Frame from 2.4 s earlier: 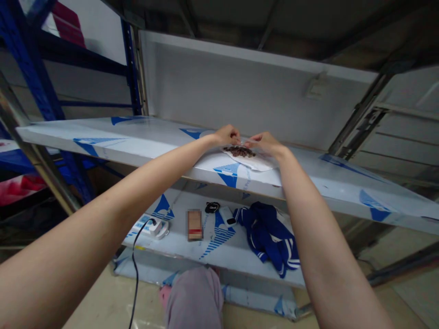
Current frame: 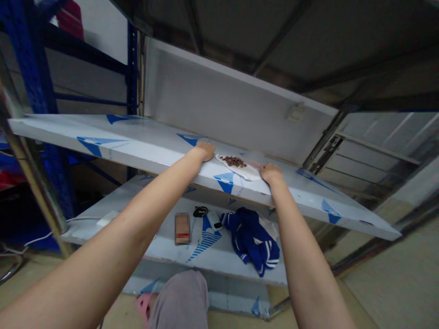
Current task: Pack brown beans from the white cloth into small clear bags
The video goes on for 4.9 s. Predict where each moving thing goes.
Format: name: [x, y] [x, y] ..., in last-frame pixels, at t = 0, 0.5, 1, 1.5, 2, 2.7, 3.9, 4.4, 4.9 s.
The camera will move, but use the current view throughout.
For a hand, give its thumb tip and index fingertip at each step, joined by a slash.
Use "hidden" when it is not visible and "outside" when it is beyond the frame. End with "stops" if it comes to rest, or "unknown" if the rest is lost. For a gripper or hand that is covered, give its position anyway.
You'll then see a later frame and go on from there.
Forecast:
small clear plastic bag: [256, 160] [251, 157] [243, 141] [230, 148] [234, 146] [234, 151] [237, 145] [232, 148] [233, 149]
pinch of brown beans: hidden hidden hidden hidden hidden hidden hidden [239, 160] [240, 148]
left hand: [213, 154]/[212, 153] [214, 155]/[213, 153] [231, 140]/[225, 146] [227, 145]/[226, 150] [234, 139]/[233, 142] [233, 146]/[231, 149] [239, 150]/[239, 135] [235, 152]/[236, 141] [234, 156]/[235, 145]
right hand: [260, 165]/[263, 169] [253, 162]/[252, 163] [248, 139]/[248, 139] [235, 146]/[233, 147] [238, 141]/[239, 142] [237, 147]/[236, 150] [243, 142]/[239, 147] [240, 159]/[239, 160] [239, 149]/[238, 148]

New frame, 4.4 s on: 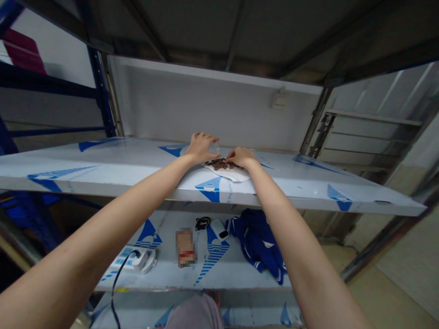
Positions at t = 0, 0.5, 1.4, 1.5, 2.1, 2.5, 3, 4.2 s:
pinch of brown beans: [226, 161] [225, 148] hidden hidden hidden hidden hidden hidden
right hand: [228, 160]/[227, 161] [223, 149]/[223, 149] [225, 162]/[223, 161] [225, 157]/[223, 156] [220, 149]/[219, 145] [219, 160]/[224, 163] [223, 151]/[221, 150] [220, 151]/[220, 150]

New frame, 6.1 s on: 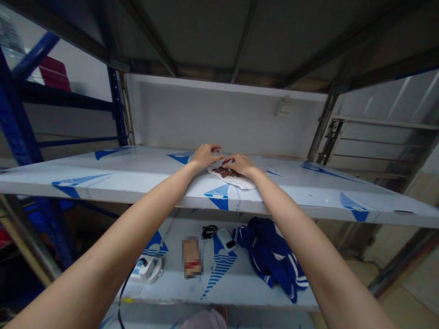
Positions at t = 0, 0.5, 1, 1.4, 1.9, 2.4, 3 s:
left hand: [223, 156]/[221, 149] [226, 160]/[222, 153] [226, 159]/[224, 153] [224, 152]/[219, 145] [224, 151]/[218, 144] [217, 139]/[219, 145] [219, 143]/[220, 143]
right hand: [224, 165]/[223, 164] [227, 155]/[227, 155] [226, 151]/[226, 150] [227, 160]/[225, 157] [227, 154]/[225, 149] [225, 151]/[227, 152] [231, 145]/[232, 139]

